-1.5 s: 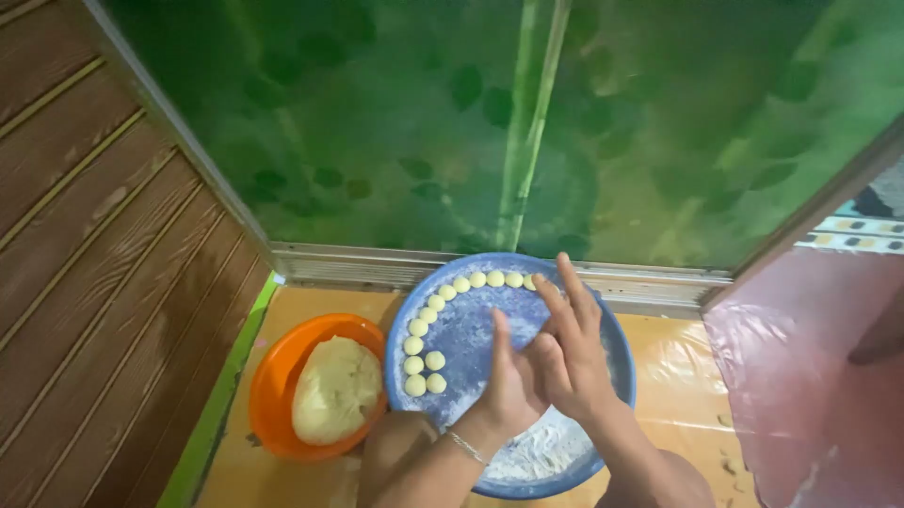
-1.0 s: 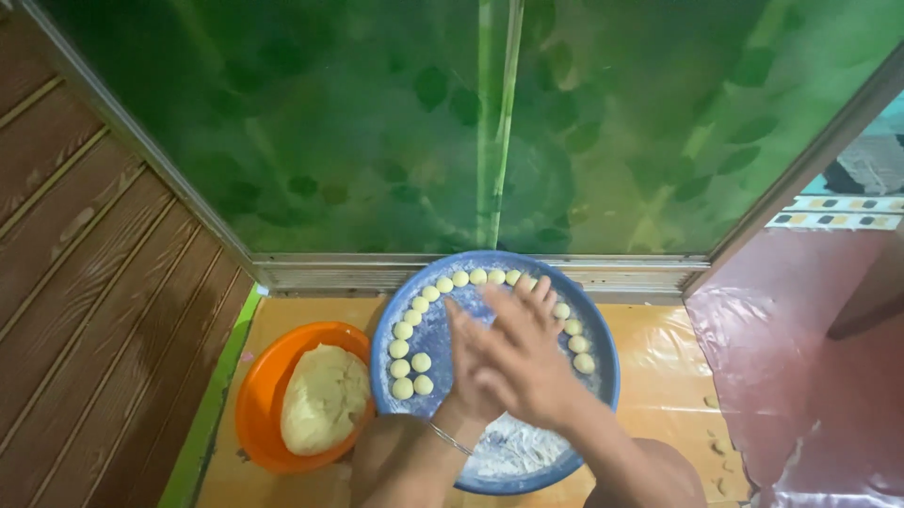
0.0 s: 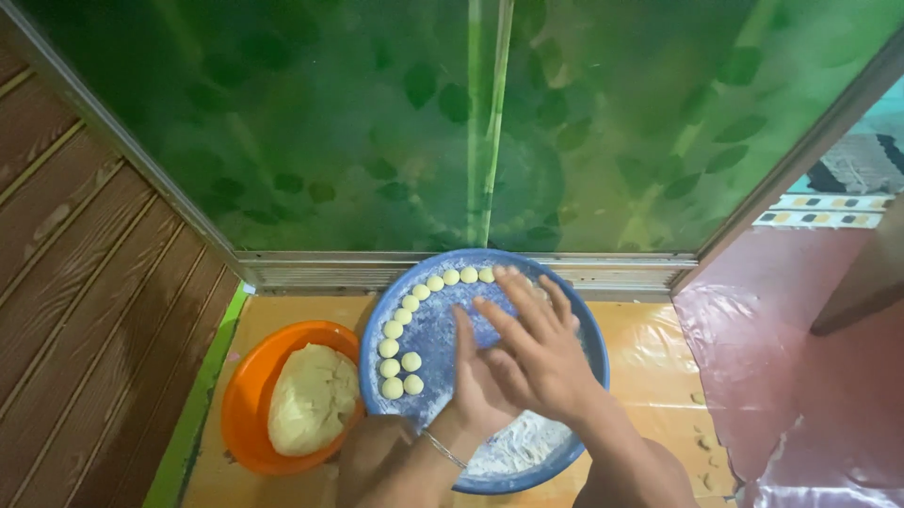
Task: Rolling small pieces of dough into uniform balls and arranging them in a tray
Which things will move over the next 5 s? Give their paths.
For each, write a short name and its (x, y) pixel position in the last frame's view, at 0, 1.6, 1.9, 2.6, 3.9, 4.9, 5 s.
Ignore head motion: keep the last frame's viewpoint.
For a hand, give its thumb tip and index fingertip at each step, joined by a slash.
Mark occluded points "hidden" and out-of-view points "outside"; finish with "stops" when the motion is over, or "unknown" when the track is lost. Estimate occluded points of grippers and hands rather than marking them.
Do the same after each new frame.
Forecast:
left hand: (452, 309)/(539, 300) (467, 340)/(474, 328) (406, 307)/(511, 277) (454, 324)/(518, 293) (427, 308)/(495, 271) (442, 303)/(526, 285) (430, 300)/(513, 265)
right hand: (489, 351)/(479, 301) (473, 372)/(440, 348) (435, 439)/(395, 416) (437, 428)/(411, 384) (476, 383)/(447, 349) (489, 355)/(470, 311) (478, 388)/(443, 344)

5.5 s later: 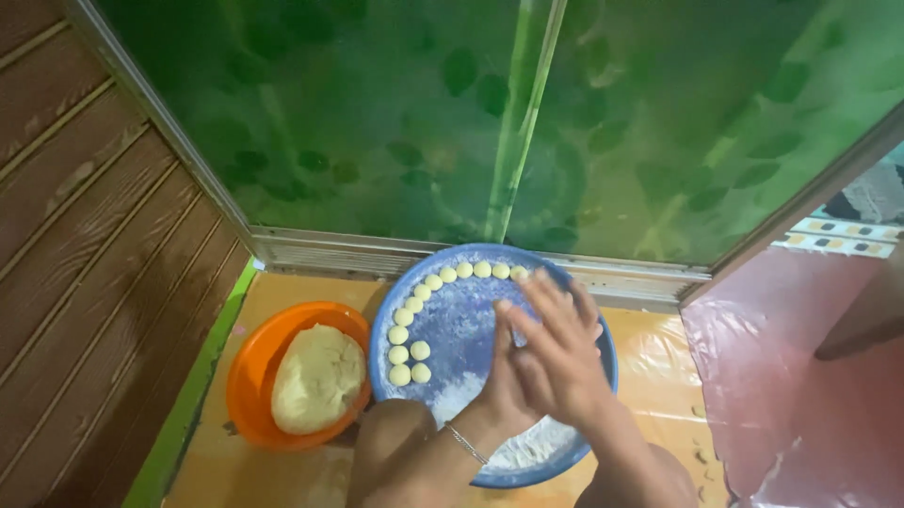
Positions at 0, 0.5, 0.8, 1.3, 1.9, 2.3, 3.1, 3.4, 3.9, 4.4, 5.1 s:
left hand: (496, 305)/(570, 299) (466, 304)/(552, 294) (500, 307)/(581, 309) (499, 319)/(569, 301) (452, 304)/(549, 298) (472, 338)/(530, 298) (499, 338)/(555, 310) (471, 313)/(541, 287) (515, 323)/(578, 314) (487, 309)/(577, 311) (490, 316)/(584, 312)
right hand: (512, 363)/(497, 313) (520, 365)/(503, 312) (529, 351)/(522, 303) (497, 394)/(478, 333) (512, 370)/(490, 318) (501, 378)/(483, 330) (504, 373)/(496, 317) (482, 391)/(465, 341) (526, 368)/(517, 313) (530, 359)/(521, 306) (536, 358)/(530, 303)

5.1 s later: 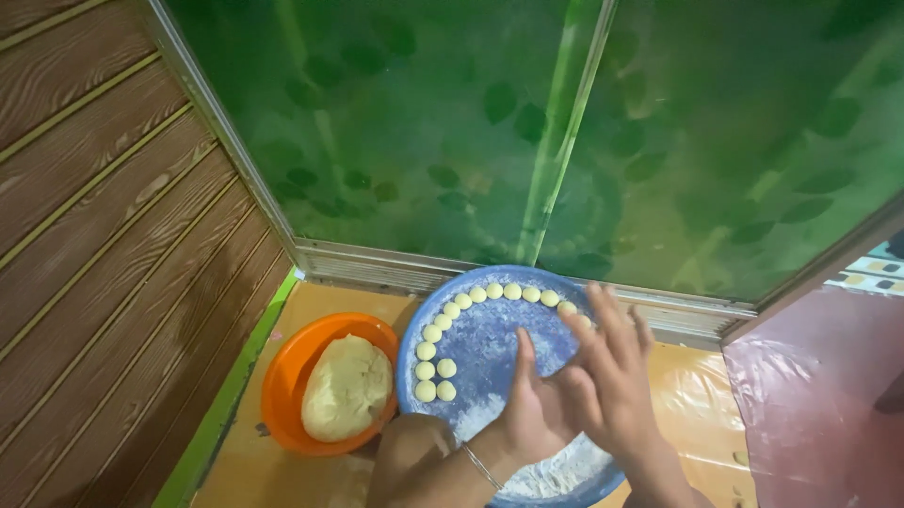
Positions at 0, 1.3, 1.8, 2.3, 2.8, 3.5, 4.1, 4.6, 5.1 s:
left hand: (514, 331)/(609, 331) (511, 341)/(590, 335) (532, 375)/(566, 328) (520, 334)/(602, 337) (497, 323)/(588, 325) (517, 333)/(609, 343) (478, 321)/(562, 302) (497, 320)/(585, 318) (491, 326)/(588, 324)
right hand: (559, 375)/(555, 319) (530, 396)/(530, 333) (525, 394)/(527, 334) (535, 389)/(529, 333) (542, 380)/(540, 331) (549, 379)/(544, 329) (502, 412)/(481, 366) (587, 394)/(538, 323) (562, 368)/(558, 311)

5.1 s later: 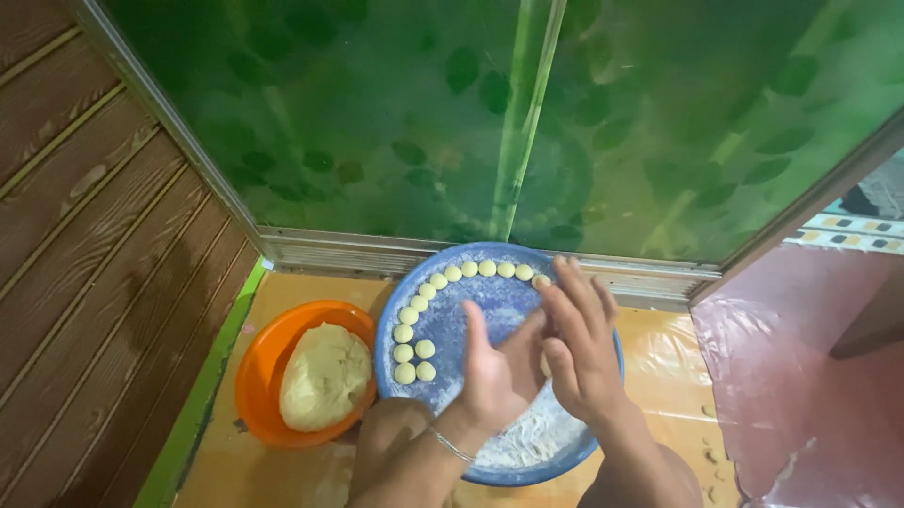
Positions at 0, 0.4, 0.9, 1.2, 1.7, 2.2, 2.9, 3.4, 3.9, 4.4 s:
left hand: (465, 306)/(563, 297) (459, 299)/(547, 288) (490, 318)/(561, 294) (481, 307)/(564, 306) (479, 312)/(564, 296) (509, 321)/(580, 312) (496, 318)/(568, 308) (482, 313)/(580, 314) (478, 305)/(576, 302) (462, 306)/(549, 295)
right hand: (538, 344)/(531, 287) (524, 354)/(515, 300) (493, 393)/(470, 349) (517, 370)/(508, 316) (487, 404)/(463, 359) (508, 365)/(503, 335) (491, 388)/(480, 359) (518, 358)/(520, 339) (530, 355)/(535, 332) (512, 362)/(500, 319)

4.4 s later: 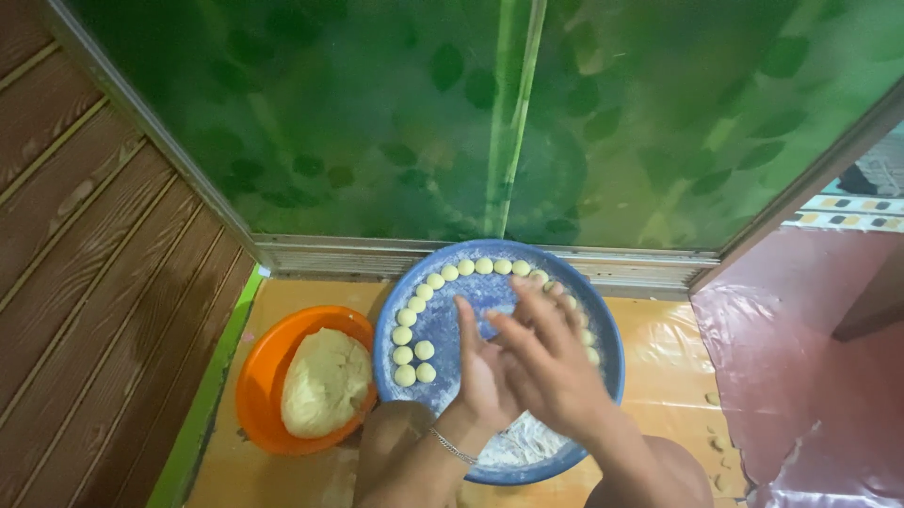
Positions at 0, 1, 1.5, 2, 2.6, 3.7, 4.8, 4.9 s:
small pale yellow dough ball: hidden hidden hidden (545, 378) (534, 368) (536, 373) (528, 364) (529, 363)
left hand: (456, 302)/(543, 288) (471, 307)/(554, 287) (473, 307)/(559, 297) (559, 341)/(590, 312) (473, 293)/(572, 291) (486, 296)/(577, 298) (451, 291)/(560, 276) (456, 292)/(552, 285)
right hand: (507, 357)/(494, 315) (503, 366)/(486, 332) (525, 346)/(517, 306) (658, 381)/(599, 289) (665, 370)/(592, 281) (575, 385)/(504, 326) (598, 381)/(524, 318) (575, 376)/(519, 312)

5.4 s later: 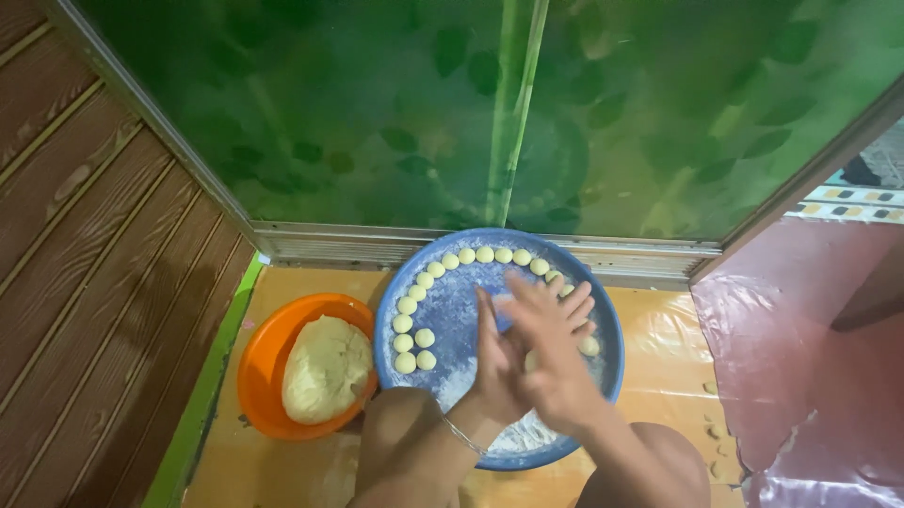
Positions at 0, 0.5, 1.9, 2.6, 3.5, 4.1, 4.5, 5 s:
left hand: (475, 294)/(572, 283) (485, 299)/(576, 299) (461, 287)/(564, 274) (512, 319)/(568, 297) (506, 313)/(555, 274) (470, 287)/(568, 277) (498, 315)/(573, 298) (506, 294)/(582, 290)
right hand: (537, 372)/(504, 305) (513, 352)/(504, 298) (573, 337)/(550, 286) (497, 371)/(499, 297) (567, 341)/(534, 288) (619, 350)/(581, 280) (519, 368)/(502, 315) (593, 367)/(520, 297)

